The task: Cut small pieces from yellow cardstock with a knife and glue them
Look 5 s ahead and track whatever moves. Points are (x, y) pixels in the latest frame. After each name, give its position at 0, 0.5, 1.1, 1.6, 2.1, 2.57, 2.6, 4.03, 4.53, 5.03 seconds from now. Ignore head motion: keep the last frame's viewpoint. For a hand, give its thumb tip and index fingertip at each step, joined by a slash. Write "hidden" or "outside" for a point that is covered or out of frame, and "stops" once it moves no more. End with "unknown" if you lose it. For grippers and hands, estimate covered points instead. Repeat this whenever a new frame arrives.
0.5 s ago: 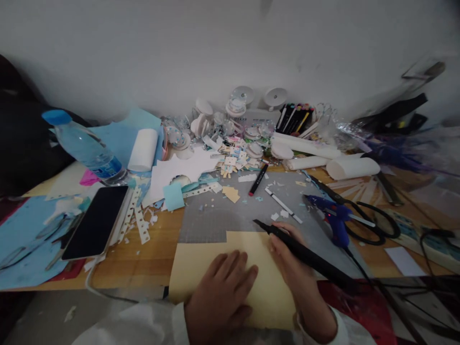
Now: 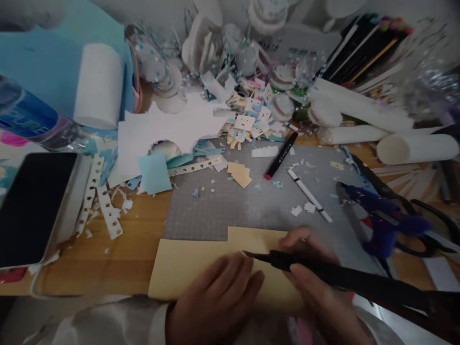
black craft knife: (334, 276) (299, 268) (294, 270) (297, 267) (297, 267) (298, 265) (298, 266) hidden (281, 269) (273, 268)
left hand: (251, 299)/(259, 275) (246, 301)/(257, 280) (244, 287)/(253, 263) (246, 287)/(255, 260) (244, 283)/(255, 261) (244, 286)/(254, 261) (244, 285)/(254, 261) (244, 283)/(254, 258) (243, 278)/(253, 257) (241, 273)/(250, 250)
right hand: (287, 258)/(287, 249) (275, 265)/(274, 242) (269, 259)/(266, 240) (274, 261)/(268, 238) (274, 259)/(270, 241) (276, 257)/(272, 237) (277, 257)/(273, 238) unknown

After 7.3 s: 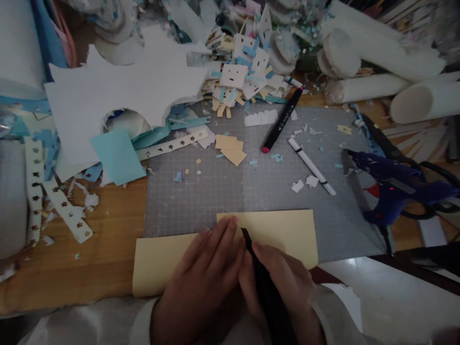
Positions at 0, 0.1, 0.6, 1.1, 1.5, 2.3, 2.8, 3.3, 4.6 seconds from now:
black craft knife: (267, 292) (268, 293) (280, 293) (297, 293) (341, 277) (304, 251) (294, 245) (296, 247) (310, 244)
left hand: (235, 267)/(244, 239) (235, 268)/(244, 240) (235, 280)/(243, 251) (233, 281)/(243, 258) (234, 281)/(242, 259) (236, 283)/(242, 262) (234, 280)/(239, 264) (233, 281)/(240, 261) (231, 283)/(241, 260)
right hand: (248, 257)/(238, 248) (247, 257)/(238, 247) (253, 256)/(250, 252) (261, 259)/(265, 251) (285, 251)/(290, 241) (264, 250)/(261, 240) (245, 244)/(243, 235) (249, 244)/(245, 234) (268, 239)/(265, 233)

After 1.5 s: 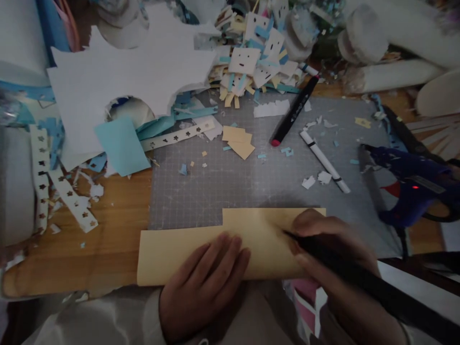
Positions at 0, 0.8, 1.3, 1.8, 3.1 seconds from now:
black craft knife: (359, 280) (318, 249) (307, 243) (309, 245) (324, 242)
right hand: (294, 249)/(301, 238) (273, 247)/(269, 237) (252, 240)/(251, 230) (256, 240)/(252, 230) (276, 235)/(274, 229)

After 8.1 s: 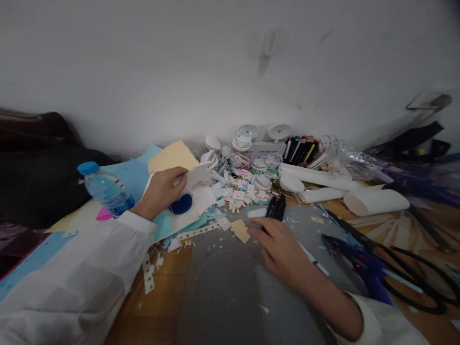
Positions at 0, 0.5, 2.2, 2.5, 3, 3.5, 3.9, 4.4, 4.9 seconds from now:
white sheet with round cutouts: (195, 175) (188, 167) (189, 205) stops
torn white paper piece: (198, 206) (184, 213) (229, 313) (228, 319) (233, 307) (229, 296) (229, 297) (239, 290) (248, 282)
small yellow cardstock piece: hidden hidden hidden hidden hidden hidden (235, 227) (241, 218) (256, 212)
left hand: (187, 180)/(191, 177) (174, 176)/(180, 170) (251, 293)/(246, 284) (248, 287)/(244, 293) (235, 260)/(228, 270) (215, 249)/(220, 241) (206, 332)/(222, 308) (224, 335)/(239, 307) (229, 326)/(241, 305)
right hand: (271, 243)/(252, 235) (208, 194)/(209, 187) (254, 297)/(270, 314) (246, 297)/(252, 303) (262, 282)/(254, 288) (286, 198)/(283, 186) (239, 234)/(235, 228) (238, 217)/(243, 218) (259, 213)/(256, 213)

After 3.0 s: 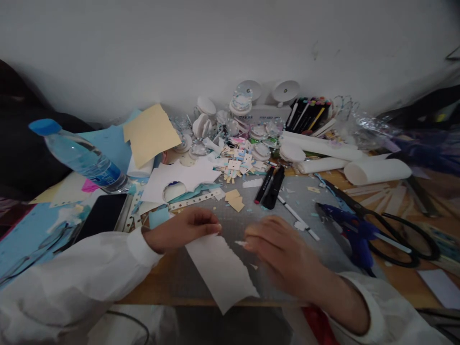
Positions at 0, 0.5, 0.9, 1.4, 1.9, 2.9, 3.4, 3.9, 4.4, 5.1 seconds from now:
torn white paper piece: (221, 270) (218, 260) (219, 259) (230, 254) (239, 247) (234, 258) (230, 265) (236, 271) (241, 259) (241, 273)
small yellow cardstock piece: hidden hidden (229, 197) (235, 188) (251, 180) (292, 234) (316, 267) (255, 252) (244, 244) (237, 240)
left hand: (226, 227)/(219, 236) (206, 218)/(212, 210) (198, 286)/(213, 267) (215, 288)/(229, 267) (219, 281)/(231, 265) unknown
right hand: (252, 247)/(244, 252) (284, 167)/(282, 155) (232, 203)/(229, 198) (232, 187)/(237, 188) (254, 181)/(251, 182) (174, 271)/(168, 244) (312, 270)/(313, 261) (257, 251)/(253, 246) (251, 247)/(246, 244) (254, 268)/(244, 248)

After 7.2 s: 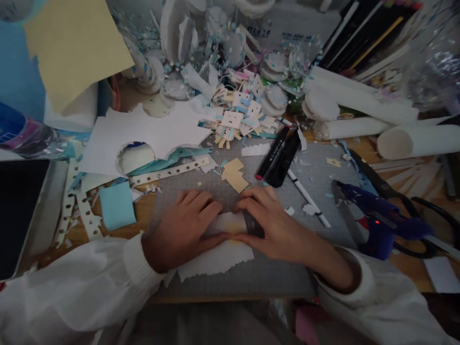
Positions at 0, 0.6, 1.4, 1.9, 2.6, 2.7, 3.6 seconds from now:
torn white paper piece: (218, 247) (217, 254) (215, 256) (216, 254) (217, 257) (217, 257) (209, 248)
left hand: (232, 233)/(221, 214) (228, 232)/(221, 234) (229, 235)/(220, 243) (226, 230)/(218, 242) (228, 236)/(219, 246) (227, 236)/(220, 247) (217, 221)/(219, 225)
right hand: (233, 237)/(235, 214) (231, 237)/(232, 213) (231, 244)/(245, 238) (235, 241)/(243, 237) (236, 244)/(248, 240) (236, 245)/(249, 241) (231, 226)/(245, 229)

